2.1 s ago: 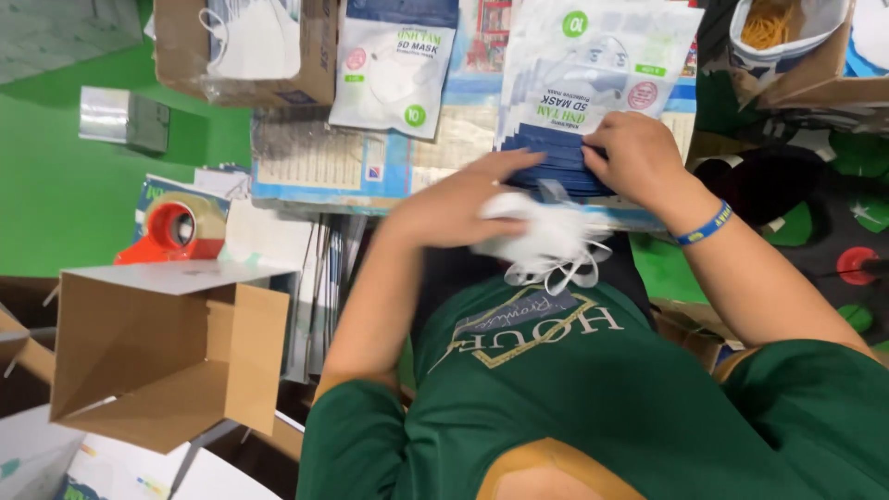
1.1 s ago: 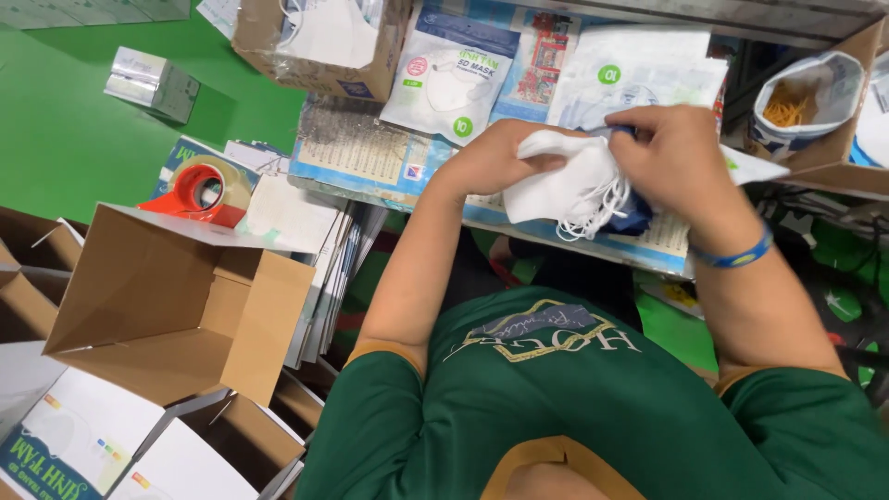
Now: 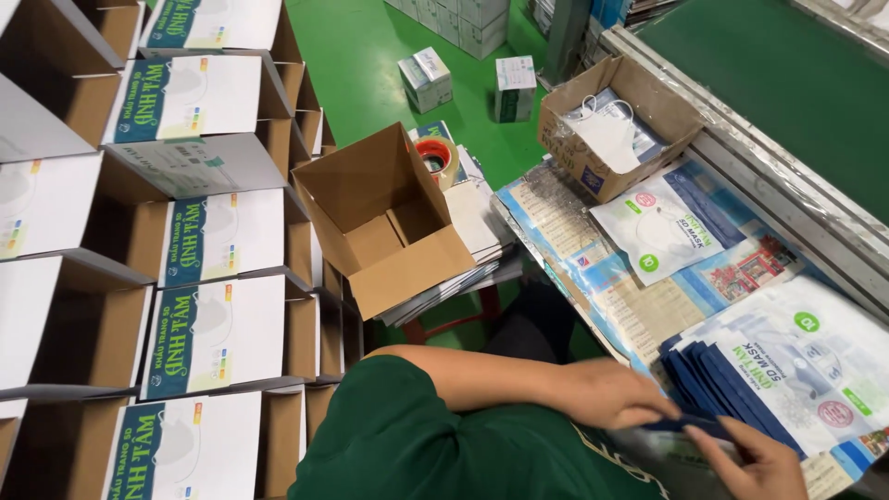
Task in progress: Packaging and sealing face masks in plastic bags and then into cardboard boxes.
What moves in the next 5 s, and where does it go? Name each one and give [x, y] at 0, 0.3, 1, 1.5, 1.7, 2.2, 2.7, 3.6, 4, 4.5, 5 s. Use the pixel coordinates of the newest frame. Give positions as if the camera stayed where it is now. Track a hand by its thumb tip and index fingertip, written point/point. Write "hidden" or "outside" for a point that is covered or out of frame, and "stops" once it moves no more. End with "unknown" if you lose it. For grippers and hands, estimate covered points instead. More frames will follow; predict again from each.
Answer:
white and blue plastic mask bag: [681, 453] [674, 433] [683, 237] [685, 225] [683, 214] stops
left hand: [647, 430]/[663, 430] [668, 407]/[679, 386] [703, 245]/[721, 213] [671, 252]/[694, 225] [665, 266]/[686, 232] [641, 256]/[649, 229] [643, 255]/[650, 231] [635, 249]/[641, 224] [635, 251]/[640, 226] [631, 264]/[636, 242] outside
right hand: [686, 438]/[691, 421] [699, 415]/[701, 406] [696, 243]/[703, 246] [686, 247]/[702, 237] [706, 313]/[747, 292] [791, 426]/[867, 438] [801, 421]/[868, 431] [799, 410]/[868, 419] [819, 416]/[883, 420] outside outside

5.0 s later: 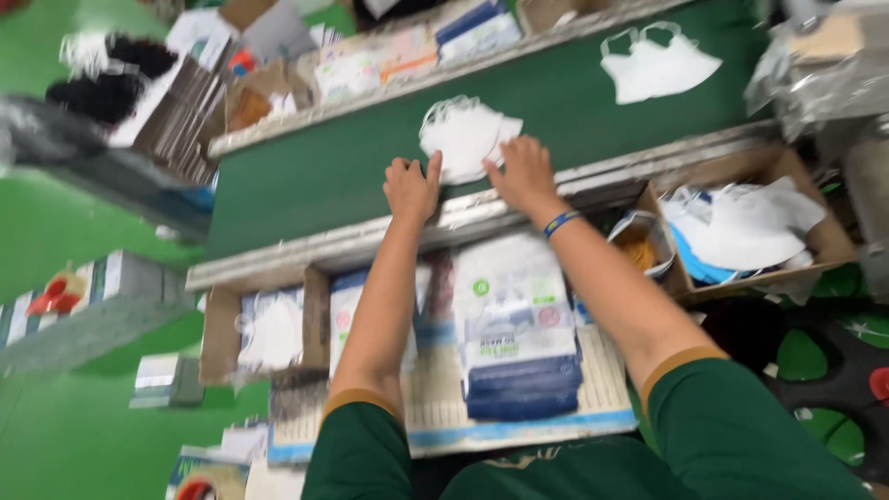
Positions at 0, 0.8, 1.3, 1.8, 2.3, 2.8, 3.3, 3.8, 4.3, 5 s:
stack of white face masks: [468, 137] [404, 455] [399, 461] [422, 475] outside outside outside [440, 498] [443, 476] [475, 436]
white and blue plastic mask bag: [517, 326] [517, 326] [517, 326] [517, 326] [517, 326] [515, 362] [509, 376] [499, 388] [519, 399] [514, 400]
left hand: [444, 163]/[422, 166] [419, 439]/[358, 382] [404, 441]/[387, 415] [422, 447]/[418, 426] [390, 488]/[389, 451] outside/[531, 467] [474, 486]/[488, 450] [448, 459]/[452, 424] [456, 440]/[459, 413] [498, 410]/[502, 396]
right hand: [485, 166]/[502, 147] [441, 446]/[418, 395] [430, 452]/[422, 425] [434, 450]/[420, 424] [484, 498]/[465, 470] [535, 409]/[537, 403] [523, 403]/[500, 391] [504, 424]/[490, 396] [486, 440]/[474, 405] outside/[455, 459]

